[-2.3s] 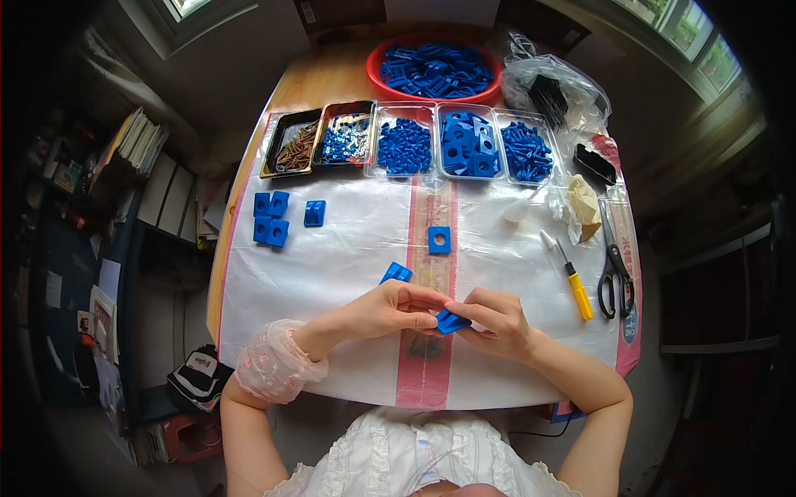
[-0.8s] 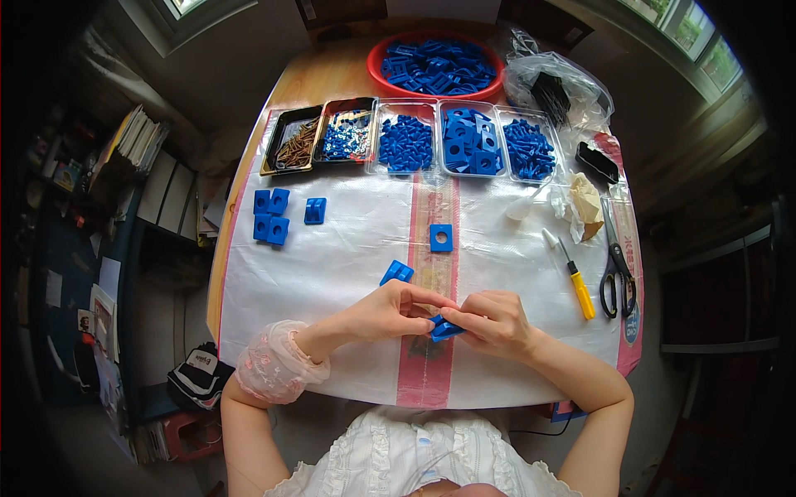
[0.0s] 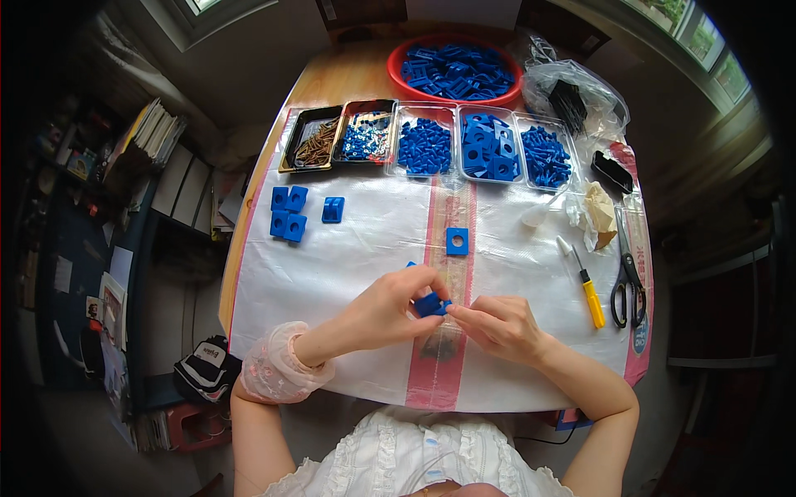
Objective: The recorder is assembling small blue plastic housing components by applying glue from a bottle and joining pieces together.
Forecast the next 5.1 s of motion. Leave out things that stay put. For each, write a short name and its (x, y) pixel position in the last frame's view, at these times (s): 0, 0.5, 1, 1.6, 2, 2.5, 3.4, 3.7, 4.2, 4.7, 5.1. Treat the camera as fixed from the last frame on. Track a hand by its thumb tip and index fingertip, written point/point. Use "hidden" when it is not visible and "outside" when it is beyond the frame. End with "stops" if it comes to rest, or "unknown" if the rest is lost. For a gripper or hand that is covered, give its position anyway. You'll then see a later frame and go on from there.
blue ridged plastic housing: (430, 304) (398, 262) stops
blue ridged plastic housing: hidden hidden hidden hidden hidden hidden hidden hidden (431, 277) (427, 333) (423, 340)
blue ridged plastic housing: hidden hidden hidden hidden hidden hidden hidden (416, 66) (463, 279) (463, 314) (459, 323)
left hand: (440, 316)/(440, 299) (399, 257)/(399, 249) (378, 258)/(382, 252) (434, 79)/(438, 76) (421, 87)/(419, 77) (432, 96)/(421, 82) (427, 88)/(419, 80) (422, 73)/(414, 63) (445, 291)/(450, 279) (414, 333)/(434, 322) (400, 340)/(423, 321)
right hand: (471, 326)/(454, 310) (470, 331)/(455, 316) (468, 334)/(456, 319) (466, 335)/(452, 319) (466, 337)/(456, 323) (468, 335)/(457, 323) (467, 336)/(460, 326) (466, 336)/(459, 325) (474, 310)/(478, 266) (481, 324)/(475, 317) (484, 317)/(469, 305)

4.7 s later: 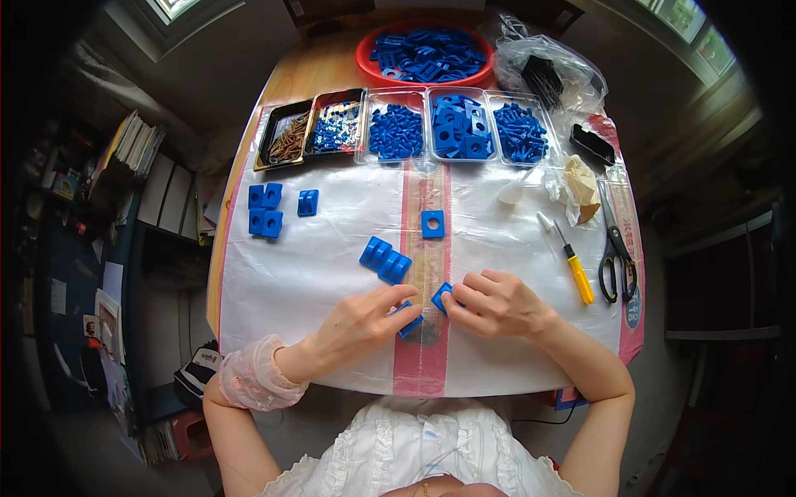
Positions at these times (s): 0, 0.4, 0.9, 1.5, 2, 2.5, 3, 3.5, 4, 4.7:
blue ridged plastic housing: (377, 255) (377, 255) (377, 255) (377, 255) (381, 264) (377, 268) (379, 275) (379, 276) (362, 274) (355, 273)
blue ridged plastic housing: (444, 298) (441, 307) (444, 311) (427, 324) stops
left hand: (396, 320)/(415, 307) (382, 329)/(403, 307) (381, 326)/(397, 304) (376, 282)/(381, 246) (380, 283)/(400, 253) (373, 285)/(385, 257) (373, 291)/(392, 258) (371, 290)/(392, 256) (359, 293)/(360, 264) (360, 287)/(354, 260)
right hand: (463, 306)/(456, 301) (466, 299)/(449, 288) (458, 323)/(448, 301) (453, 309)/(439, 297) (455, 311)/(438, 304) (455, 314)/(441, 306) (455, 314)/(441, 307) (453, 307)/(443, 298) (450, 302)/(446, 285) (406, 289)/(390, 263)

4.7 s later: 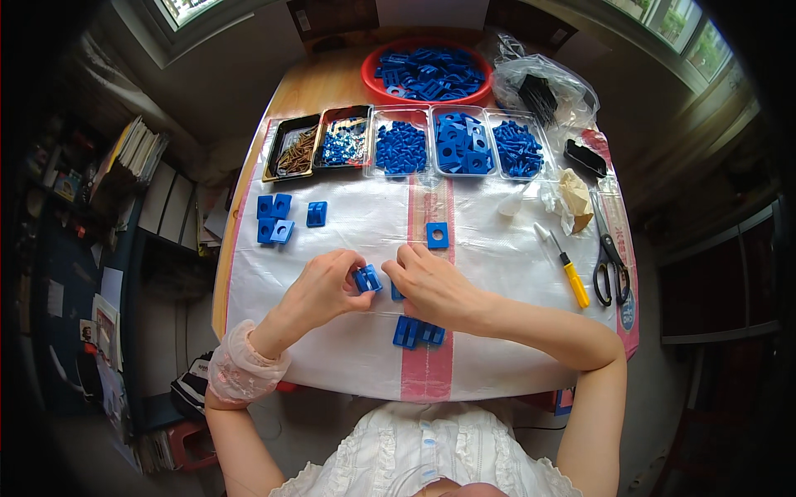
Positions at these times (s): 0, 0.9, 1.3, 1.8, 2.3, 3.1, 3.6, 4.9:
blue ridged plastic housing: (366, 280) (436, 254) (590, 189) (504, 101) (487, 102) stops
blue ridged plastic housing: (397, 288) (453, 251) (612, 186) (511, 99) (498, 104) stops
blue ridged plastic housing: (407, 332) (407, 332) (407, 332) (407, 332) (407, 332) (407, 332) (405, 323) (425, 307)
blue ridged plastic housing: (433, 332) (433, 332) (433, 332) (433, 332) (433, 332) (433, 332) (434, 322) (461, 302)
left hand: (369, 294)/(363, 268) (433, 292)/(433, 243) (391, 286)/(395, 272) (385, 267)/(387, 264) (382, 270)/(384, 267) (393, 331)/(397, 301) (399, 336)/(398, 308) (426, 327)/(444, 284)
right hand: (413, 296)/(397, 271) (425, 267)/(414, 246) (585, 207)/(571, 185) (502, 94)/(503, 89) (493, 98)/(499, 96) (517, 293)/(514, 281) (443, 339)/(431, 301) (442, 307)/(435, 291)

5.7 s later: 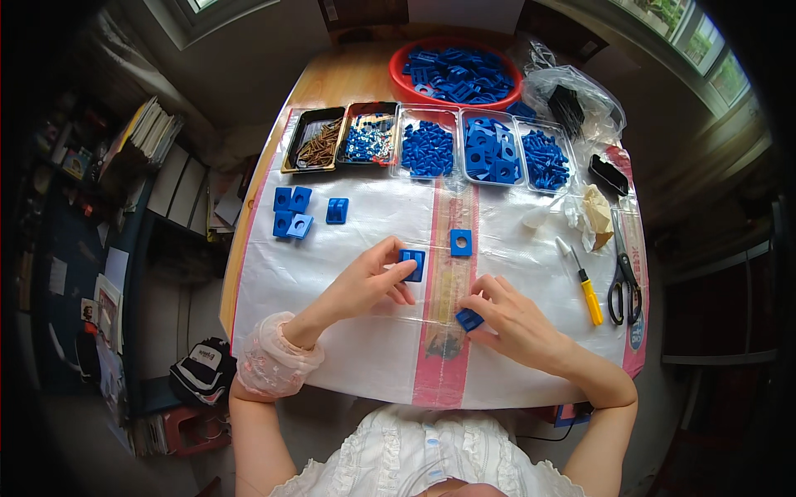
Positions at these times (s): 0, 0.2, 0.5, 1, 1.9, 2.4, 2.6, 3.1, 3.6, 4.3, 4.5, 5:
blue ridged plastic housing: (410, 265) (385, 246) (385, 248) (385, 248) (385, 248) (385, 248) (385, 248) (380, 249) (374, 249) (380, 241) (380, 233) (378, 233)
blue ridged plastic housing: (470, 317) (472, 314) (470, 305) (459, 307) (449, 306) (439, 332) (424, 300) (405, 273) (389, 249) (403, 247) (401, 239) (400, 238)
left hand: (413, 262)/(412, 268) (393, 245)/(382, 241) (386, 245)/(372, 233) (457, 328)/(455, 289) (453, 327)/(449, 287) (442, 342)/(456, 316) (428, 319)/(435, 295) (426, 254)/(417, 243) (392, 268)/(398, 237) (392, 263)/(408, 236) (391, 255)/(403, 229) (431, 261)/(434, 234)
right hand: (474, 331)/(468, 303) (473, 325)/(475, 299) (468, 315)/(481, 302) (462, 301)/(464, 291) (460, 320)/(456, 293) (458, 340)/(442, 326) (462, 336)/(449, 323) (458, 347)/(450, 337) (455, 353)/(453, 346) (462, 345)/(464, 340) (476, 332)/(479, 329) (570, 257)/(573, 243)

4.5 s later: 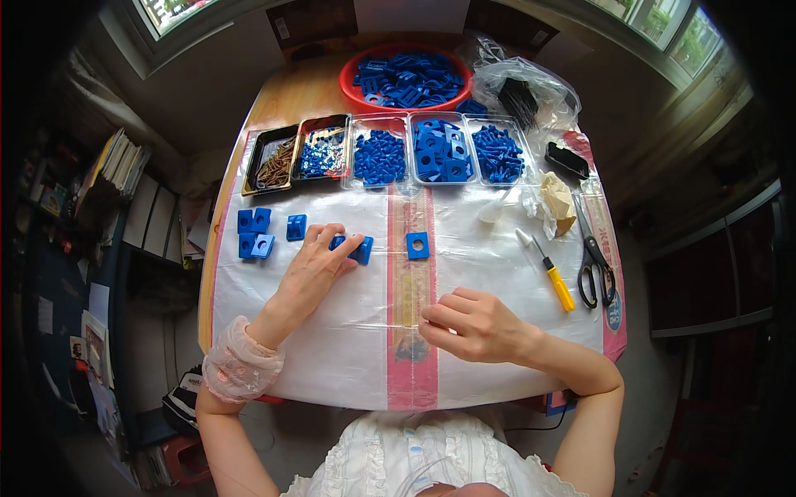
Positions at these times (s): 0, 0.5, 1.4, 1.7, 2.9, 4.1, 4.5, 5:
blue square plate with hole: (417, 245) (417, 245) (425, 284) (433, 305) (418, 275) (429, 281) stops
small translucent glue bottle: (490, 214) (490, 214) (493, 214) (501, 226) (509, 235) (516, 236) stops
left hand: (353, 266)/(361, 240) (391, 268)/(391, 241) (424, 292)/(427, 275) (435, 306)/(431, 299) (406, 270)/(435, 269) (419, 280)/(436, 280) (419, 280)/(437, 280) (419, 283)/(444, 283)
right hand: (440, 333)/(442, 329) (530, 248)/(531, 234) (491, 220)/(501, 211) (494, 230)/(505, 223) (522, 228)/(510, 235) (532, 227)/(523, 240) stops

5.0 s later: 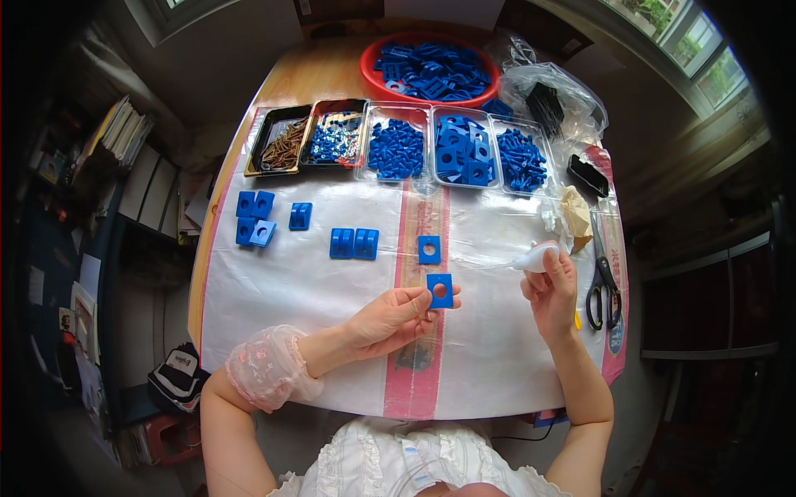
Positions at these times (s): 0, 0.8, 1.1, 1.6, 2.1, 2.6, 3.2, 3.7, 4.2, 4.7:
blue square plate with hole: (439, 291) (442, 293) (442, 294) (442, 294) (443, 294) (443, 293) (442, 293) (441, 308) (421, 296) (441, 306)
left hand: (431, 291)/(454, 292) (431, 291)/(457, 294) (431, 292)/(457, 295) (432, 292)/(457, 295) (433, 292)/(458, 295) (433, 291)/(457, 294) (433, 290)/(457, 296) (433, 304)/(446, 302) (421, 289)/(434, 288) (433, 293)/(432, 301)

